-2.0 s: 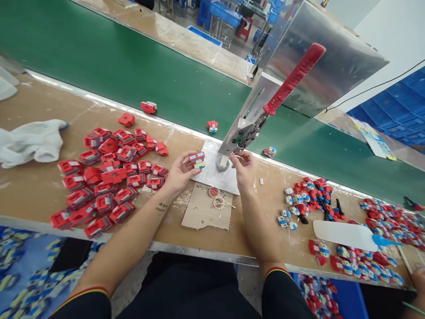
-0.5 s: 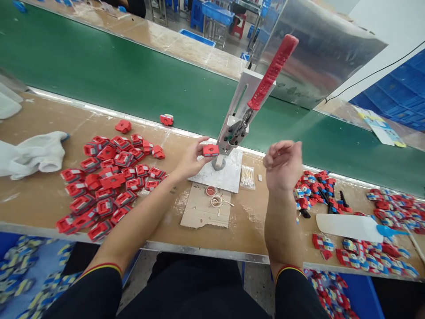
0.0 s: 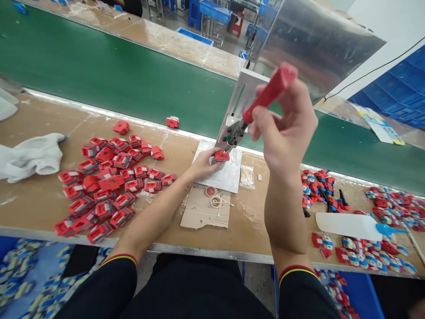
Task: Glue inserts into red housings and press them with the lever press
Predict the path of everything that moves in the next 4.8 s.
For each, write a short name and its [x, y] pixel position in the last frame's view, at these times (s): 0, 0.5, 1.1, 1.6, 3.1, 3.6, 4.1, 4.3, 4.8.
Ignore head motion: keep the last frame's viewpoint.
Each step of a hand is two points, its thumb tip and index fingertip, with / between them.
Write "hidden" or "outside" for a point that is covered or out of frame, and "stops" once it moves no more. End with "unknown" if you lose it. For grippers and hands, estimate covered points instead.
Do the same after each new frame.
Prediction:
red-handled press lever: [271, 91] [235, 166] [232, 167] [230, 167] [226, 159] stops
red housing with blue-white insert: [173, 122] [173, 122] [173, 122] [173, 122] [170, 140] [202, 118] [207, 120] stops
left hand: [221, 163]/[224, 151] [222, 163]/[227, 153] [222, 163]/[226, 152] [223, 162]/[226, 153] [176, 148]/[169, 131] [197, 124]/[199, 120] [209, 131]/[208, 127] [188, 130]/[191, 128] [163, 160]/[169, 149]
right hand: [250, 106]/[267, 69] [241, 175]/[247, 161] [226, 180]/[240, 173] [225, 179]/[240, 173] [256, 207]/[255, 212] [260, 217]/[258, 223] [259, 214]/[257, 220] [256, 214]/[254, 219] [226, 200]/[227, 196]

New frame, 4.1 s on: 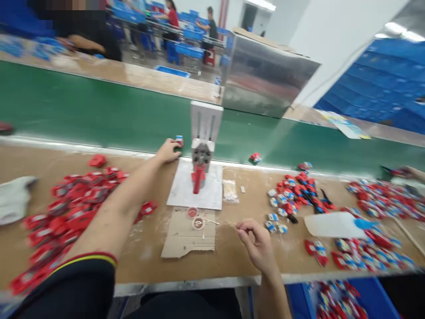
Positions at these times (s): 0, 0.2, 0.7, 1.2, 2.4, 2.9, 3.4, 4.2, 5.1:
red plastic housing: hidden hidden hidden hidden [174, 197] [183, 215] [184, 218] [182, 218] [185, 220]
wooden cotton swab: [210, 222] [210, 222] [210, 222] [208, 222] [206, 222] [209, 216] [196, 216] [200, 225] [198, 222]
left hand: [188, 151]/[187, 148] [166, 153]/[170, 150] [141, 187]/[148, 175] [157, 189]/[168, 178] [181, 209]/[176, 191] [190, 228]/[185, 209] [193, 232]/[187, 213] [192, 224]/[186, 213] [195, 226]/[190, 217]
right hand: [239, 228]/[239, 235] [237, 229]/[237, 234] [206, 219]/[207, 215] [203, 226]/[203, 220] [197, 222]/[196, 224] [207, 214]/[207, 215] [197, 215]/[193, 214] [201, 221]/[195, 225] [199, 217]/[194, 219]

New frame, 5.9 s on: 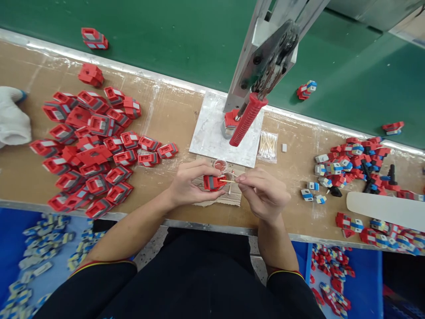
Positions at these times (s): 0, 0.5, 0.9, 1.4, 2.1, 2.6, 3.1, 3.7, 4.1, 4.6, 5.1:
red housing with blue-white insert: [232, 119] [232, 119] [232, 119] [232, 119] [232, 119] [232, 119] [232, 119] [232, 119] [232, 119] [232, 119] [258, 130]
red plastic housing: [214, 182] [214, 182] [214, 181] [213, 181] [206, 165] [203, 160] [219, 173] [203, 188] [193, 155] [178, 134] [174, 135]
blue-white plastic insert: hidden hidden hidden hidden hidden [324, 149] [250, 175] [220, 206] [189, 164] [182, 149] [187, 146]
left hand: [228, 190]/[223, 178] [226, 189]/[221, 177] [225, 187]/[222, 178] [225, 188]/[222, 178] [214, 175]/[209, 160] [212, 168]/[207, 151] [220, 186]/[224, 167] [218, 215]/[220, 204] [189, 180]/[194, 144] [187, 158]/[176, 129] [181, 144]/[175, 131]
right hand: [238, 181]/[233, 181] [240, 177]/[232, 177] [240, 179]/[232, 179] [239, 181]/[231, 180] [305, 175]/[305, 161] [313, 156]/[314, 145] [246, 185]/[252, 185] [218, 206]/[209, 206] [239, 179]/[242, 160] unknown

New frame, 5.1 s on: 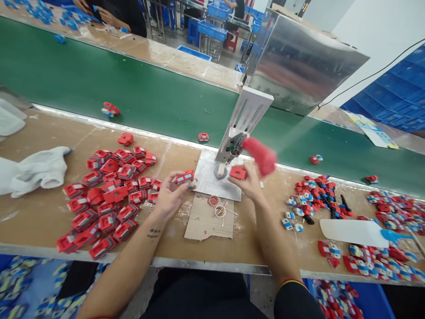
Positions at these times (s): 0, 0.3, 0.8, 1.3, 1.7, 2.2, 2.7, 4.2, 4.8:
red-handled press lever: [259, 154] [259, 154] [259, 154] [267, 135] [272, 119] [236, 181] [231, 178] [230, 168] [230, 168]
red housing with blue-white insert: [238, 173] [270, 156] [290, 170] stops
red plastic housing: [184, 177] [193, 175] [176, 181] [207, 165] [224, 163] [224, 166] stops
red plastic housing: hidden hidden hidden hidden hidden hidden hidden [200, 184] [203, 193]
left hand: [190, 183]/[184, 175] [197, 182]/[190, 170] [182, 187]/[173, 173] [212, 173]/[209, 159] [223, 172]/[224, 159] [224, 171]/[226, 160] [223, 171]/[226, 160] [194, 183]/[200, 175] [210, 203]/[203, 189]
right hand: [227, 176]/[232, 171] [262, 160]/[266, 160] [271, 151]/[274, 143] [263, 179]/[255, 127] [280, 146]/[259, 108] [252, 201]/[238, 188] [225, 196]/[228, 191] [230, 210]/[231, 196] [222, 212]/[218, 215]

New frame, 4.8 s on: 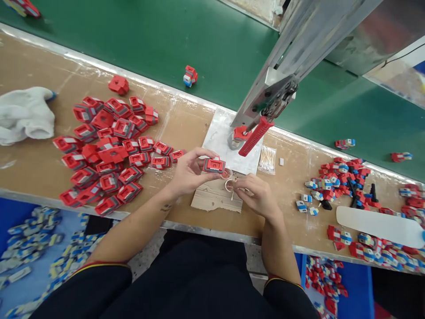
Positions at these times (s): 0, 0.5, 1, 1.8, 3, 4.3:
red plastic housing: [214, 165] [221, 178] [222, 182] [220, 181] stops
left hand: [222, 178]/[215, 159] [230, 187]/[226, 172] [231, 191]/[228, 177] [231, 189]/[229, 176] [229, 187]/[227, 175] [229, 186]/[232, 175]
right hand: [233, 187]/[229, 190] [257, 183]/[255, 183] [244, 182]/[242, 184] [245, 183]/[239, 185] [257, 184]/[251, 187] [243, 183]/[239, 184]

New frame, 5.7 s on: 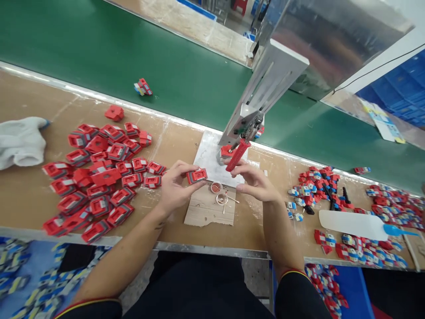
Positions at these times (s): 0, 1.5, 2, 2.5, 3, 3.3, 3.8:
red-handled press lever: [237, 155] [237, 155] [237, 155] [293, 93] [300, 49] [290, 47] [290, 47]
red plastic housing: [227, 151] [265, 129] [275, 138] [281, 141] [286, 144] [289, 146] [289, 146]
red plastic housing: [197, 175] [196, 173] [198, 173] [210, 153] [208, 158] [209, 172] [216, 181]
left hand: [207, 181]/[201, 169] [204, 177]/[197, 169] [202, 175]/[198, 166] [219, 161]/[213, 150] [216, 166]/[209, 153] [215, 178]/[210, 164] [217, 184]/[218, 166]
right hand: [240, 191]/[233, 179] [257, 136]/[258, 128] [269, 139]/[258, 139] [335, 146]/[288, 88] [354, 108]/[313, 61] [305, 185]/[303, 178] [289, 191]/[285, 187]

